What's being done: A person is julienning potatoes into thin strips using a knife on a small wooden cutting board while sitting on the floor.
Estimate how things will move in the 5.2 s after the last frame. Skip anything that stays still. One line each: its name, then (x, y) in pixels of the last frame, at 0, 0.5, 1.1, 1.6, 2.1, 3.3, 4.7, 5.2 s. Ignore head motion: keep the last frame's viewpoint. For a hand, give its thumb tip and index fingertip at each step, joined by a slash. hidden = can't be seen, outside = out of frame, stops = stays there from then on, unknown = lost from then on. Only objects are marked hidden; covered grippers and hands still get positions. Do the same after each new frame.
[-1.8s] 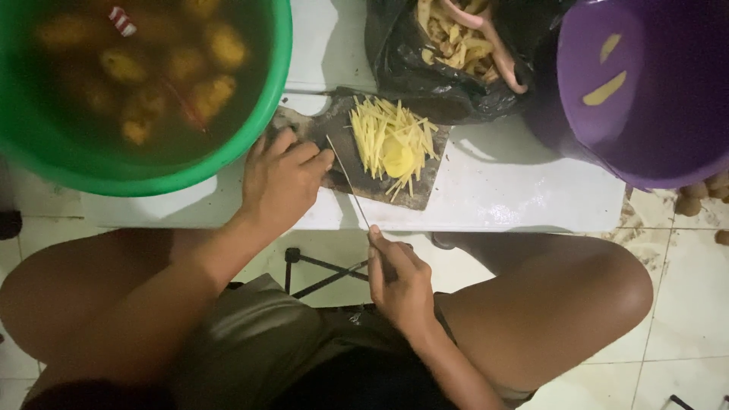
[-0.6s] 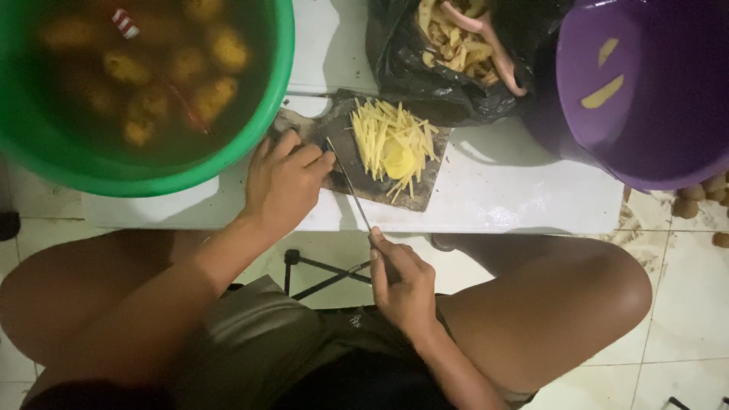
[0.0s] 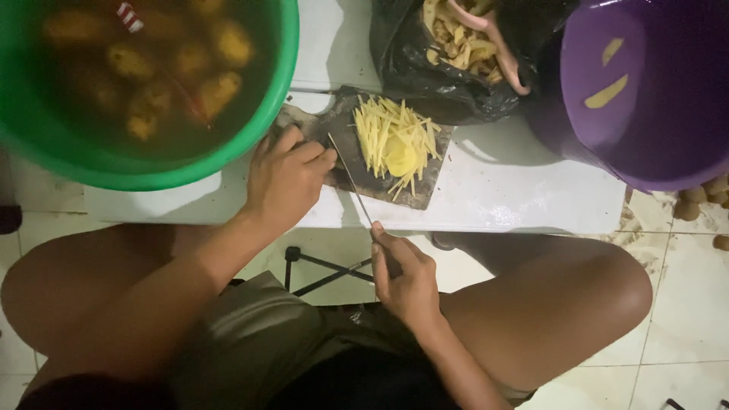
kitchen knife: (364, 208) (374, 221) (397, 207) (367, 201) (362, 208) stops
right hand: (376, 245)/(369, 232) (388, 262)/(388, 240) (410, 247)/(404, 229) (384, 243)/(377, 225) (375, 246)/(369, 231) (373, 252)/(372, 232) stops

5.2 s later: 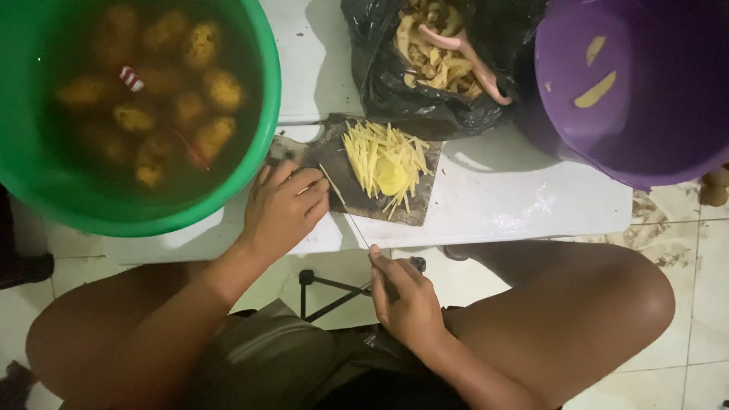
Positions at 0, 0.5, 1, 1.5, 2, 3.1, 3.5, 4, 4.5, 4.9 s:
kitchen knife: (360, 232) (363, 232) (362, 228) (358, 229) (360, 229) (375, 224) (387, 218) (384, 226) (398, 217) (408, 211)
left hand: (321, 189)/(324, 184) (319, 190)/(323, 182) (320, 188)/(320, 183) (318, 186)/(319, 183) (316, 187)/(319, 185) (317, 209)/(339, 173) (318, 207)/(345, 170) (324, 210)/(347, 165) (329, 194)/(339, 140) (358, 195)/(357, 174)
right hand: (377, 273)/(377, 254) (381, 274)/(379, 251) (380, 273)/(378, 252) (376, 273)/(372, 251) (376, 267)/(374, 246) (392, 259)/(384, 252) (404, 259)/(397, 245) (402, 262)/(393, 245) (419, 259)/(415, 234) (440, 246)/(423, 223)

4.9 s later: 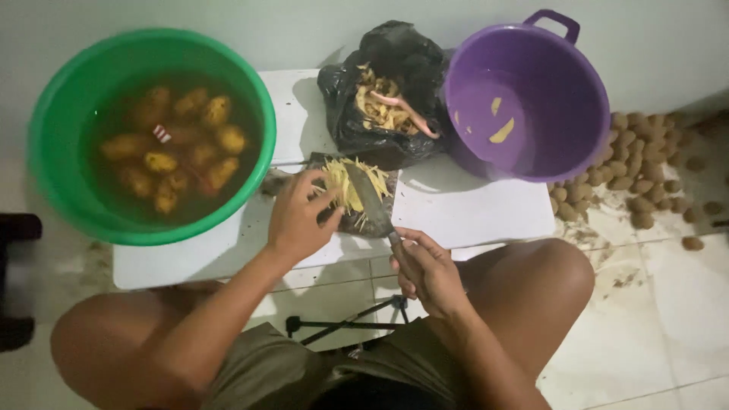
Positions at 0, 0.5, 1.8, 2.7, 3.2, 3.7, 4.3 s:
kitchen knife: (382, 219) (405, 216) stops
left hand: (342, 207)/(340, 192) (361, 210)/(353, 199) (354, 193)/(356, 189) (352, 178)/(355, 177) (345, 172)/(345, 169) (339, 176)/(342, 167) (360, 187)/(358, 176)
right hand: (409, 241)/(395, 229) (423, 237)/(413, 222) stops

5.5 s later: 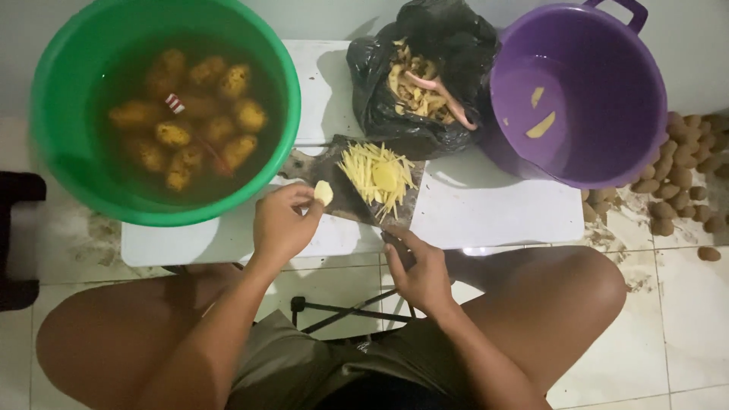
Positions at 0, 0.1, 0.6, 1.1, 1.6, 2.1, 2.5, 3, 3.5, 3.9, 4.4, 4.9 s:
small round potato slice: (323, 192) (325, 191) (330, 196) (335, 197) (339, 198) (340, 200) (338, 198) stops
left hand: (319, 204)/(317, 198) (319, 202)/(317, 196) (323, 198)/(321, 205) (333, 203)/(333, 198) (333, 200)/(338, 193) (334, 201)/(340, 196) (335, 198)/(337, 200) stops
right hand: (391, 249)/(387, 231) (389, 249)/(386, 231) (390, 255)/(383, 235) (390, 257)/(385, 235) (392, 256)/(382, 236) (391, 251)/(382, 234) (388, 251)/(381, 238) (401, 265)/(391, 250) (393, 257)/(385, 245) (392, 251)/(384, 238) stops

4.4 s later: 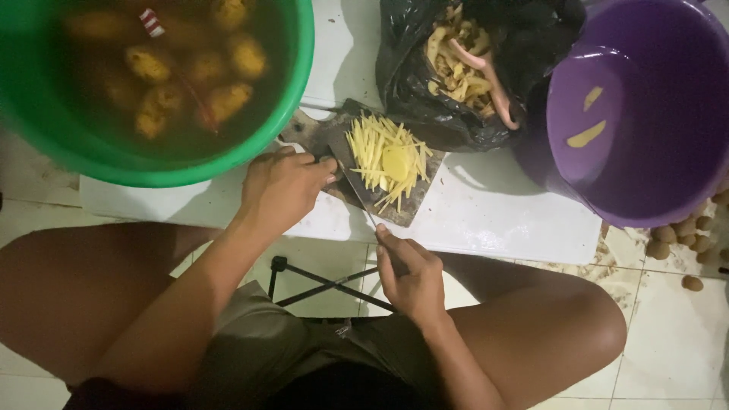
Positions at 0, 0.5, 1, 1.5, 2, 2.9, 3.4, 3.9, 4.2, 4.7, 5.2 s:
kitchen knife: (366, 210) (366, 212) (378, 221) (369, 218) (370, 217) (369, 217) (378, 220) (369, 213) (368, 212) (377, 225) (371, 218)
right hand: (382, 249)/(376, 234) (380, 250)/(374, 232) (392, 258)/(384, 243) (384, 255)/(376, 240) (387, 256)/(379, 240) (383, 255)/(376, 238) (392, 255)/(386, 238) (384, 251)/(377, 236) (384, 251)/(377, 236) (393, 261)/(385, 245) (386, 255)/(379, 239)

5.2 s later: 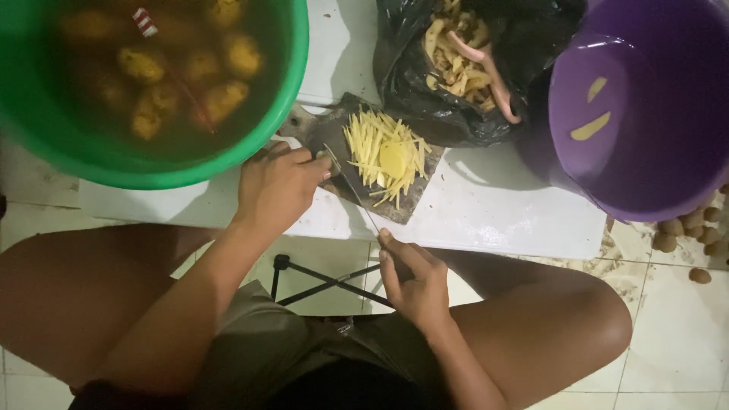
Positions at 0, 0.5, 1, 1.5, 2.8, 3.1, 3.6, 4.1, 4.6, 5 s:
kitchen knife: (368, 214) (365, 213) (366, 215) (366, 213) (430, 229) (406, 182) (376, 229) (382, 228) stops
small round potato slice: (326, 163) (325, 165) (324, 166) (324, 165) (327, 173) (325, 177) (321, 184) (319, 181) (323, 187) (324, 188)
left hand: (323, 168)/(323, 169) (323, 167)/(323, 170) (322, 167)/(316, 178) (321, 164)/(313, 181) (322, 180)/(325, 176) (323, 185)/(325, 179) (322, 209)/(312, 183) (319, 196)/(309, 173) (319, 198)/(311, 177) (314, 199)/(311, 183)
right hand: (383, 252)/(376, 236) (381, 250)/(374, 237) (380, 251)/(373, 237) (380, 249)/(372, 236) (439, 274)/(445, 246) (425, 225)/(423, 197) (404, 264)/(397, 241) (412, 272)/(403, 244) (406, 278)/(400, 249) (406, 267)/(401, 240)

